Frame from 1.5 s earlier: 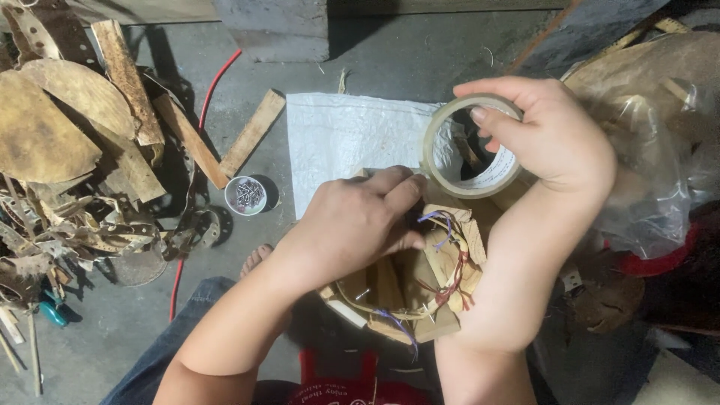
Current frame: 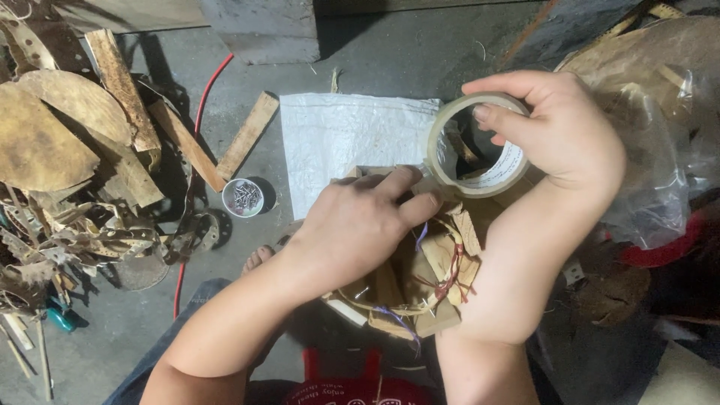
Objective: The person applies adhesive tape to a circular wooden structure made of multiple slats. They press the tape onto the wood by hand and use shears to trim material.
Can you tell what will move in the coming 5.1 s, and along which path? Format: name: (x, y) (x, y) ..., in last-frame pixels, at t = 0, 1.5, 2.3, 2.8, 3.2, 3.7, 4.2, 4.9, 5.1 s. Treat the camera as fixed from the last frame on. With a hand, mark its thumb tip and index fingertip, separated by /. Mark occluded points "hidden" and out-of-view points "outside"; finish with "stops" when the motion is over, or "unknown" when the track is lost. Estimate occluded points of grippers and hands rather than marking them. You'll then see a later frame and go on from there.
roll of clear adhesive tape: (479, 146) (543, 212) (529, 264) (524, 254) (523, 252) (526, 257) (511, 265) (506, 274) (509, 276)
circular wooden slat frame: (399, 254) (410, 255) (417, 259) (416, 258) (417, 259) (418, 259) (417, 260) (429, 260) (429, 259)
left hand: (405, 217)/(427, 193) (403, 216)/(433, 195) (410, 225)/(464, 195) (440, 226)/(477, 206) (466, 229)/(470, 212) (463, 218)/(464, 214) (451, 232)/(480, 239) (462, 246)/(501, 258) (459, 248)/(493, 257)
right hand: (478, 111)/(465, 87) (548, 186)/(513, 168) (553, 240)/(487, 212) (572, 246)/(481, 227) (539, 249)/(484, 226) (538, 259)/(494, 233) (514, 265)/(509, 255) (509, 265)/(497, 248) (511, 271)/(487, 240)

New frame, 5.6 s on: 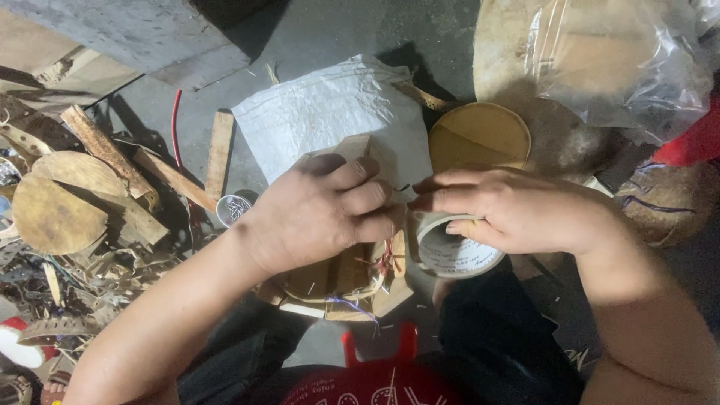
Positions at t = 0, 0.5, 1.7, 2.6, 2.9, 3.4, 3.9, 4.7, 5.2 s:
roll of clear adhesive tape: (457, 239) (461, 249) (444, 274) (435, 289) (433, 293) (466, 267) (461, 214) (458, 216) (461, 220)
circular wooden slat frame: (334, 236) (335, 238) (331, 240) (341, 241) (342, 242) (352, 242) (335, 237) stops
left hand: (366, 214)/(389, 220) (372, 213)/(394, 219) (367, 211)/(383, 219) (368, 202)/(384, 208) (370, 200)/(385, 210) (378, 206)/(386, 200) (328, 177)/(334, 162) (402, 241)/(424, 242) (365, 228)/(418, 234)
right hand: (451, 228)/(408, 210) (461, 238)/(417, 223) (457, 270)/(426, 233) (457, 275)/(400, 247) (442, 277)/(396, 247) (480, 252)/(436, 230) (472, 197)/(422, 186) (445, 194)/(413, 197) (444, 202)/(407, 196)

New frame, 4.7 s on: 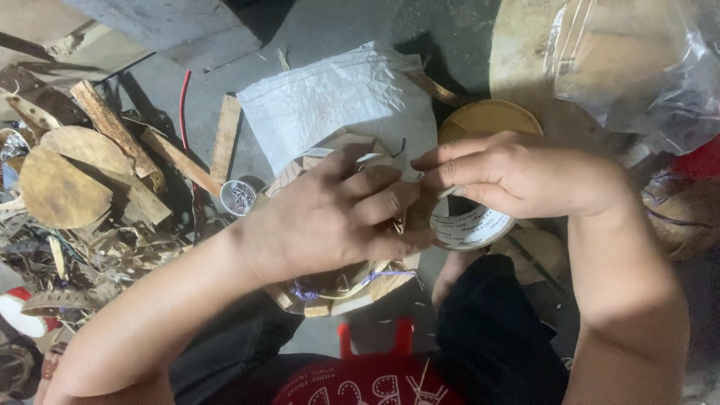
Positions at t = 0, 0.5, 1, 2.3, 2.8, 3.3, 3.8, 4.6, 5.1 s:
roll of clear adhesive tape: (467, 214) (469, 218) (461, 235) (444, 270) (428, 307) (409, 316) (431, 283) (447, 213) (458, 231)
circular wooden slat frame: (341, 228) (340, 225) (342, 224) (347, 228) (347, 229) (351, 230) (338, 247) (320, 233) (331, 228)
left hand: (407, 236)/(430, 238) (369, 220)/(424, 229) (379, 211)/(425, 227) (407, 209)/(426, 224) (413, 216)/(422, 231) (413, 209)/(426, 232) (373, 179)/(393, 190) (334, 184)/(410, 161) (368, 171)/(406, 165)
right hand: (454, 190)/(421, 191) (452, 198)/(415, 189) (462, 221)/(416, 210) (477, 267)/(447, 245) (452, 282)/(415, 242) (423, 296)/(412, 250) (446, 280)/(413, 235) (453, 186)/(426, 167) (460, 210)/(422, 186)

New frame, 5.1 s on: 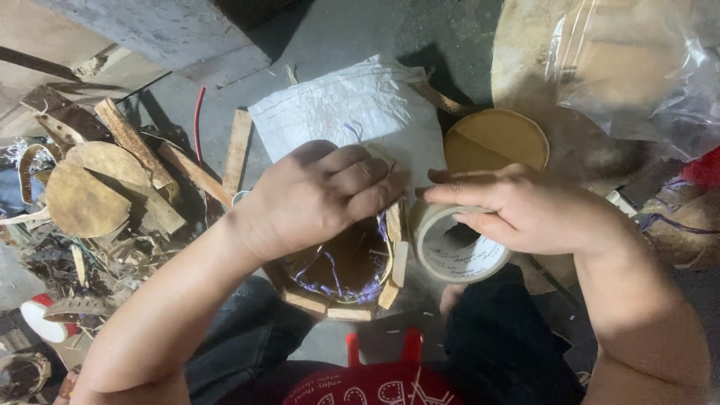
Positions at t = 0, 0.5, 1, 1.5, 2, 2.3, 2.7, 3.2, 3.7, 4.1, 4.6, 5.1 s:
roll of clear adhesive tape: (460, 240) (472, 228) (462, 242) (460, 239) (464, 245) (477, 268) (467, 278) (461, 278) (464, 315) (456, 319) (457, 317) (471, 307)
circular wooden slat frame: (333, 237) (334, 238) (335, 239) (335, 240) (341, 239) (340, 243) (335, 250) (338, 248) (341, 246) (339, 246) (339, 249) (331, 259)
left hand: (369, 182)/(404, 175) (372, 207)/(401, 202) (367, 194)/(400, 198) (371, 192)/(394, 185) (382, 188)/(419, 196) (376, 191)/(422, 195) (368, 193)/(392, 207) (382, 191)/(412, 196) (382, 197)/(412, 196) (385, 186)/(405, 193) (317, 222)/(418, 247) (368, 243)/(374, 240)
right hand: (461, 218)/(424, 196) (467, 209)/(437, 192) (460, 227)/(424, 216) (463, 227)/(422, 204) (466, 230)/(433, 214) (483, 249)/(444, 203) (476, 261)/(448, 207) (475, 266)/(448, 231) (476, 288)/(431, 245) (474, 290)/(429, 250) (475, 292)/(438, 252) (482, 292)/(433, 245)

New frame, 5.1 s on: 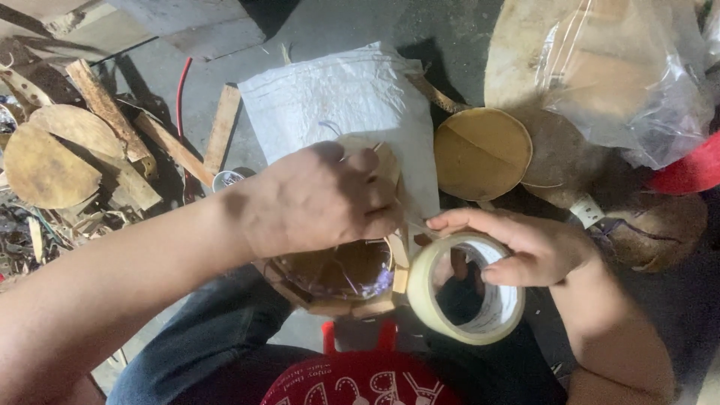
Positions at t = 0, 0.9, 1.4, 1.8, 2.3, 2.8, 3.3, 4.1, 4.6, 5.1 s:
roll of clear adhesive tape: (466, 287) (483, 197) (487, 249) (482, 273) (470, 283) (472, 273) (489, 248) (458, 160) (450, 170) (440, 171)
circular wooden slat frame: (334, 233) (328, 215) (338, 212) (342, 215) (343, 214) (343, 216) (342, 214) (350, 212) (369, 205) (341, 209)
left hand: (371, 220)/(377, 217) (376, 172)/(392, 156) (367, 158)/(390, 156) (369, 157)/(393, 158) (369, 155)/(399, 163) (382, 200)/(444, 201) (395, 205)/(433, 191) (420, 202)/(424, 191) (439, 190)/(427, 187) (417, 196)/(400, 184)
right hand: (477, 273)/(432, 226) (498, 165)/(464, 151) (496, 212)/(460, 195) (485, 249)/(446, 220) (469, 257)/(430, 230) (480, 257)/(438, 230) (497, 232)/(457, 208) (494, 227)/(489, 193) (552, 292)/(548, 283) (603, 265)/(604, 259)

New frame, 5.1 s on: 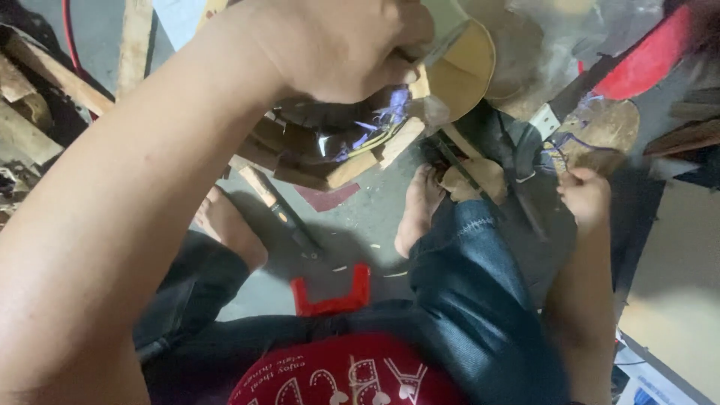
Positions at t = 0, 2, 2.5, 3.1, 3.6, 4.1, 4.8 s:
circular wooden slat frame: (321, 90) (303, 96) (303, 88) stops
dark metal shears with blue handles: hidden hidden (683, 67) (435, 167) (429, 166) (434, 161) (425, 165)
left hand: (412, 66)/(389, 56) (388, 96)/(400, 69) (390, 96)/(401, 71) (383, 93)/(380, 71) (383, 92)/(388, 71) (385, 88)/(388, 69) (380, 93)/(388, 67)
right hand: (563, 177)/(563, 173) (610, 50)/(619, 39) (704, 40)/(711, 47) (438, 181)/(432, 166) (410, 160)/(421, 134) (441, 187)/(415, 128) (430, 175)/(405, 142)

